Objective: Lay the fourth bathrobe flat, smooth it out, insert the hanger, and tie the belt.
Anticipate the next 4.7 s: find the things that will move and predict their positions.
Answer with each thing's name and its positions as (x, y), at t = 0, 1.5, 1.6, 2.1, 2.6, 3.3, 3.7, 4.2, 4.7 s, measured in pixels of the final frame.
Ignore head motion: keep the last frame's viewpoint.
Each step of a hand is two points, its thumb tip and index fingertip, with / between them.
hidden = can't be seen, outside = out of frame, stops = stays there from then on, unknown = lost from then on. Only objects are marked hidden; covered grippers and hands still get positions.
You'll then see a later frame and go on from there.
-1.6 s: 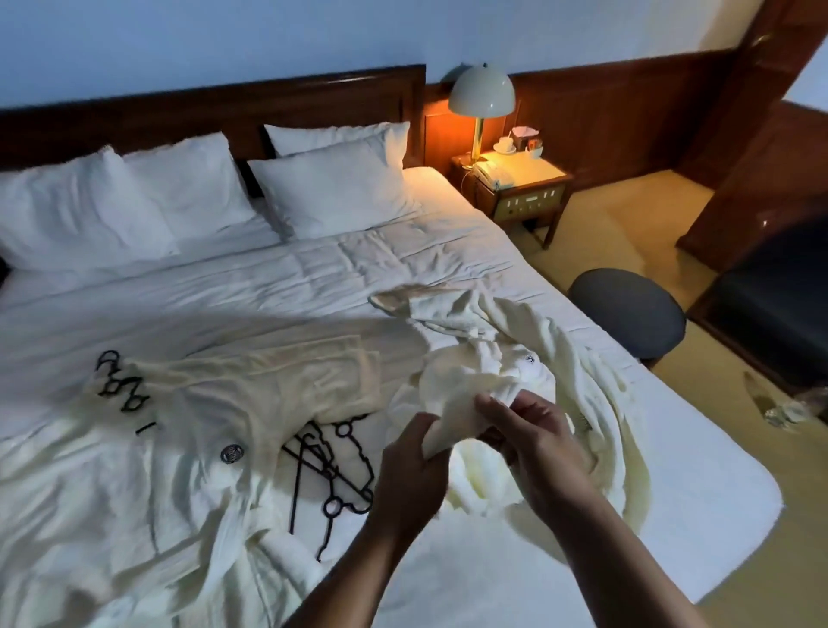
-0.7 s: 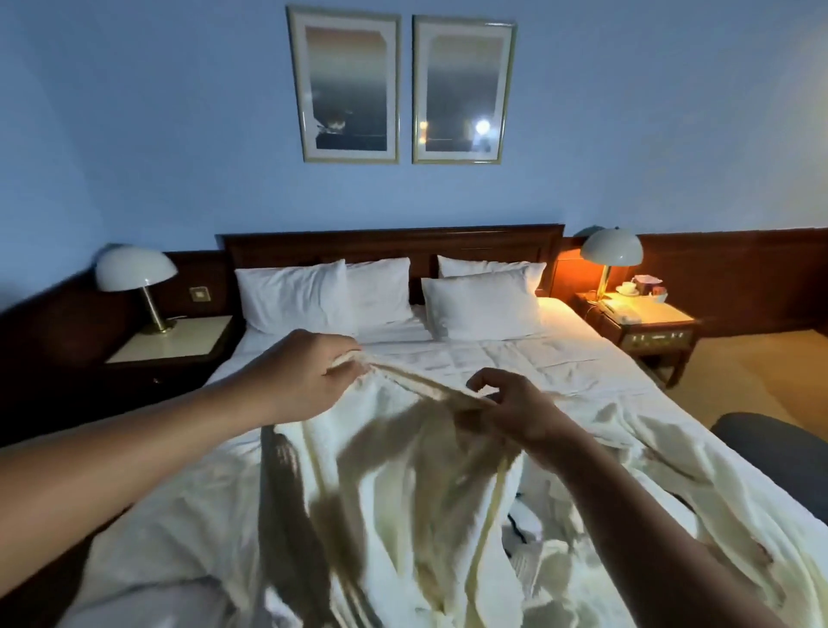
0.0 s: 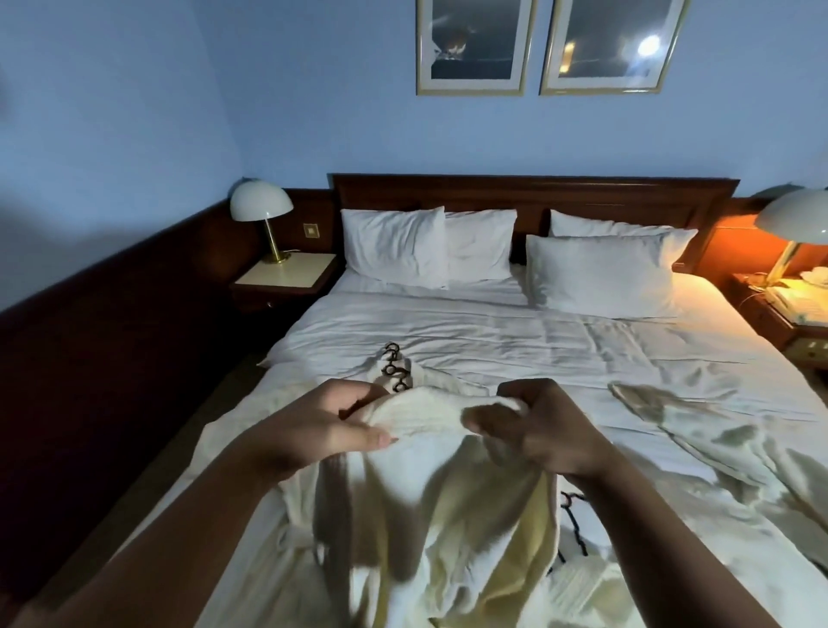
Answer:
cream bathrobe with chest logo: (433, 524) (409, 603) (420, 595) (480, 357) (479, 131) outside (280, 208) (370, 582) (357, 499)
left hand: (390, 441)/(400, 421) (347, 505)/(352, 508) (357, 476)/(362, 476) (337, 19)/(316, 62) unknown
right hand: (463, 420)/(494, 432) (544, 451)/(541, 451) (559, 443)/(554, 443) (677, 98)/(714, 97) outside unknown

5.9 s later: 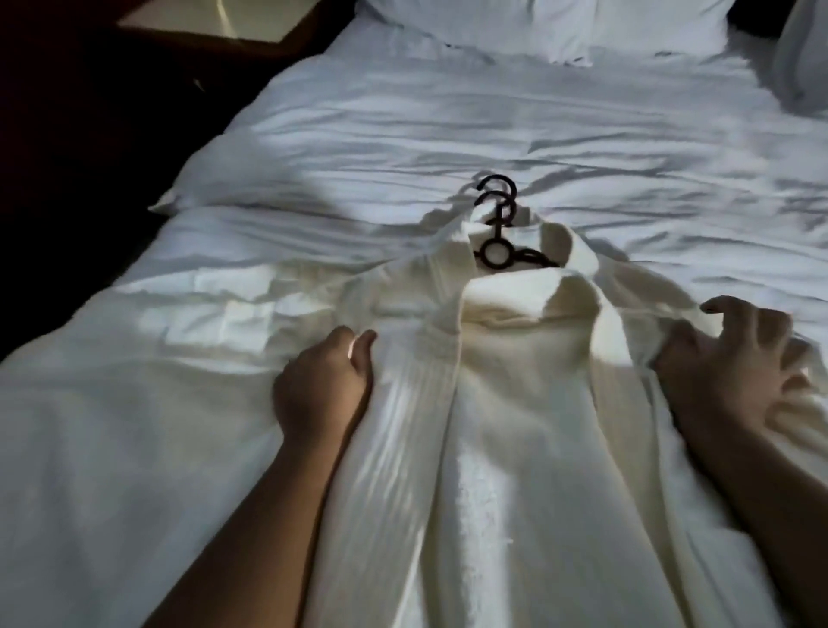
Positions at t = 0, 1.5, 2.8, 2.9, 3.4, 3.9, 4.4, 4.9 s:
cream bathrobe with chest logo: (505, 499) (407, 565) (407, 567) (414, 561) (419, 561) (419, 558) (425, 580) (424, 601)
left hand: (371, 338)/(350, 366) outside/(32, 398) outside outside outside outside outside outside
right hand: (684, 327)/(702, 317) (384, 367)/(403, 355) (386, 364)/(407, 352) (386, 364)/(407, 352) (388, 362)/(407, 350) (398, 345)/(406, 340) (394, 350)/(410, 340) (392, 351)/(409, 338)

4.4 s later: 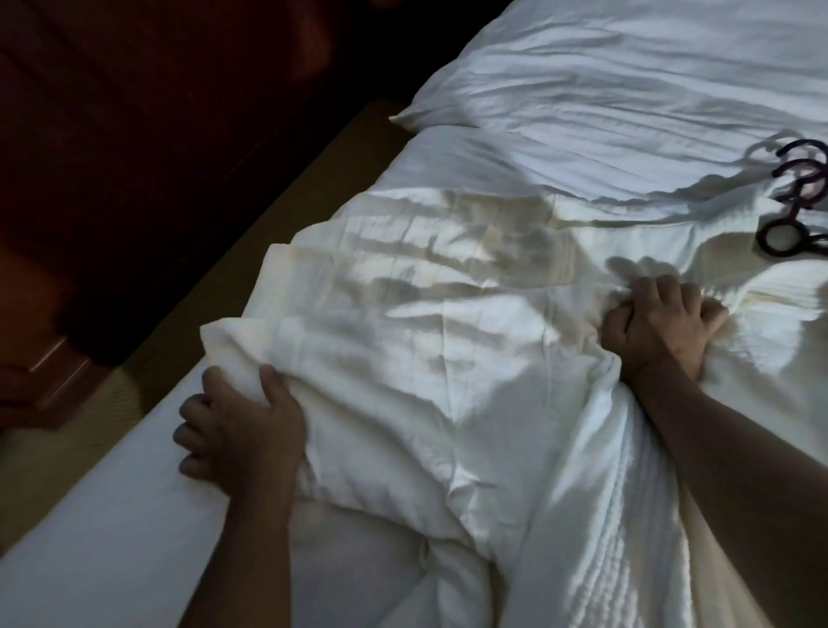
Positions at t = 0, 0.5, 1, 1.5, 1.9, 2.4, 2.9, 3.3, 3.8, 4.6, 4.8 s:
cream bathrobe with chest logo: (653, 518) (653, 533) (670, 570) outside outside outside hidden hidden hidden outside outside
left hand: (277, 375)/(228, 379) (214, 432)/(178, 411) (358, 414)/(318, 375) outside/(375, 599) outside outside unknown
right hand: (632, 311)/(645, 304) (630, 311)/(644, 303) (616, 304)/(635, 298) outside unknown

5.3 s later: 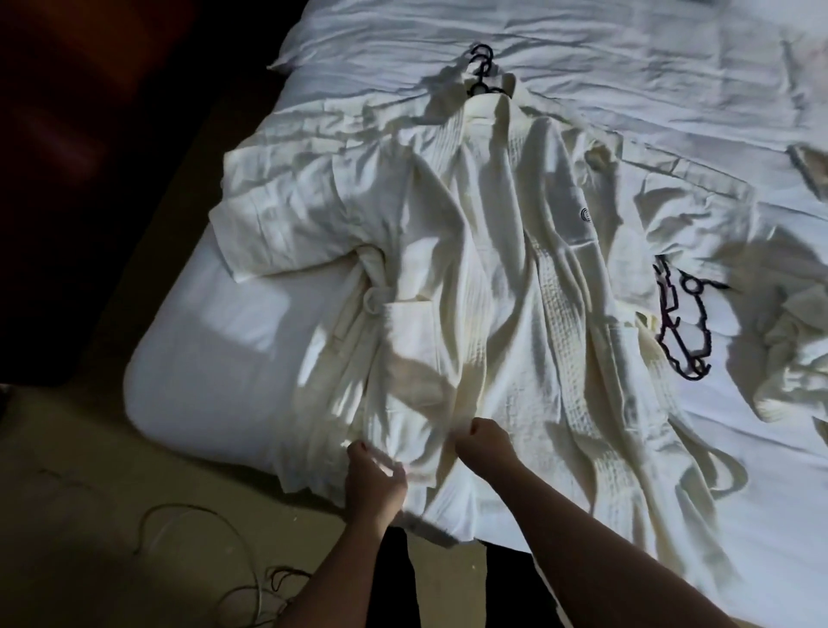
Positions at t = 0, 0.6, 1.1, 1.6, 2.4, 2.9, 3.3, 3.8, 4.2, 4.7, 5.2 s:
cream bathrobe with chest logo: (498, 324) (506, 322) (513, 349) (507, 349) (514, 354) (513, 352) (512, 343) (494, 339) (481, 322) (470, 285) (468, 251)
left hand: (401, 462)/(377, 452) (385, 474)/(384, 459) (417, 470)/(408, 467) (340, 463)/(340, 470) (351, 530)/(344, 536) (331, 572)/(323, 548) (356, 466)/(344, 459) (374, 406)/(364, 413) (383, 364)/(368, 376) (373, 295)/(363, 303) (397, 186)/(396, 183)
right hand: (461, 438)/(460, 449) (541, 501)/(531, 493) (545, 501)/(525, 494) (544, 510)/(532, 484) (502, 582)/(502, 566) (537, 610)/(519, 602) (517, 488)/(516, 490) (516, 427)/(514, 425) (502, 373)/(505, 379) (483, 276)/(489, 296) (486, 212)/(473, 198)

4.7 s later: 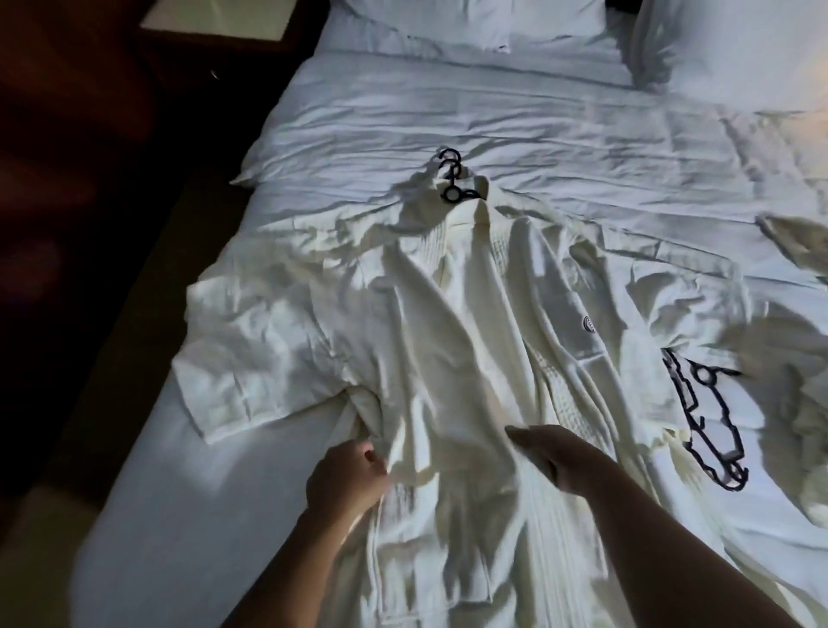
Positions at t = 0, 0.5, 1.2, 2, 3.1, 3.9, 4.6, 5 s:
cream bathrobe with chest logo: (485, 434) (471, 378) (464, 320) (456, 314) (433, 312) (426, 312) (428, 311) (443, 329)
left hand: (375, 464)/(365, 478) (384, 315)/(382, 309) (380, 248)/(375, 261) (379, 247)/(373, 261) (291, 268)/(279, 289) (194, 323)/(201, 346) (188, 327)/(189, 347) (287, 336)/(260, 325)
right hand: (501, 429)/(510, 447) (488, 341)/(471, 325) (441, 260)/(433, 260) (397, 245)/(392, 242) (394, 243)/(405, 243) stops

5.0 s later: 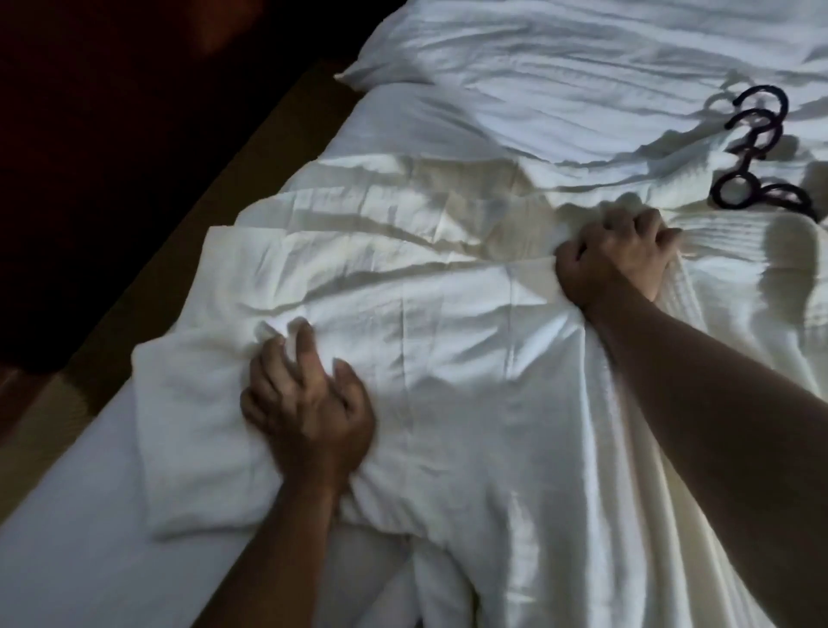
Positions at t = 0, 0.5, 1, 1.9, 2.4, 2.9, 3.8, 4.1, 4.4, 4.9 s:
cream bathrobe with chest logo: (647, 479) outside outside outside outside outside outside outside outside outside
left hand: (336, 369)/(298, 332) (306, 617)/(323, 573) outside unknown
right hand: (574, 247)/(599, 247) outside/(721, 626) outside unknown

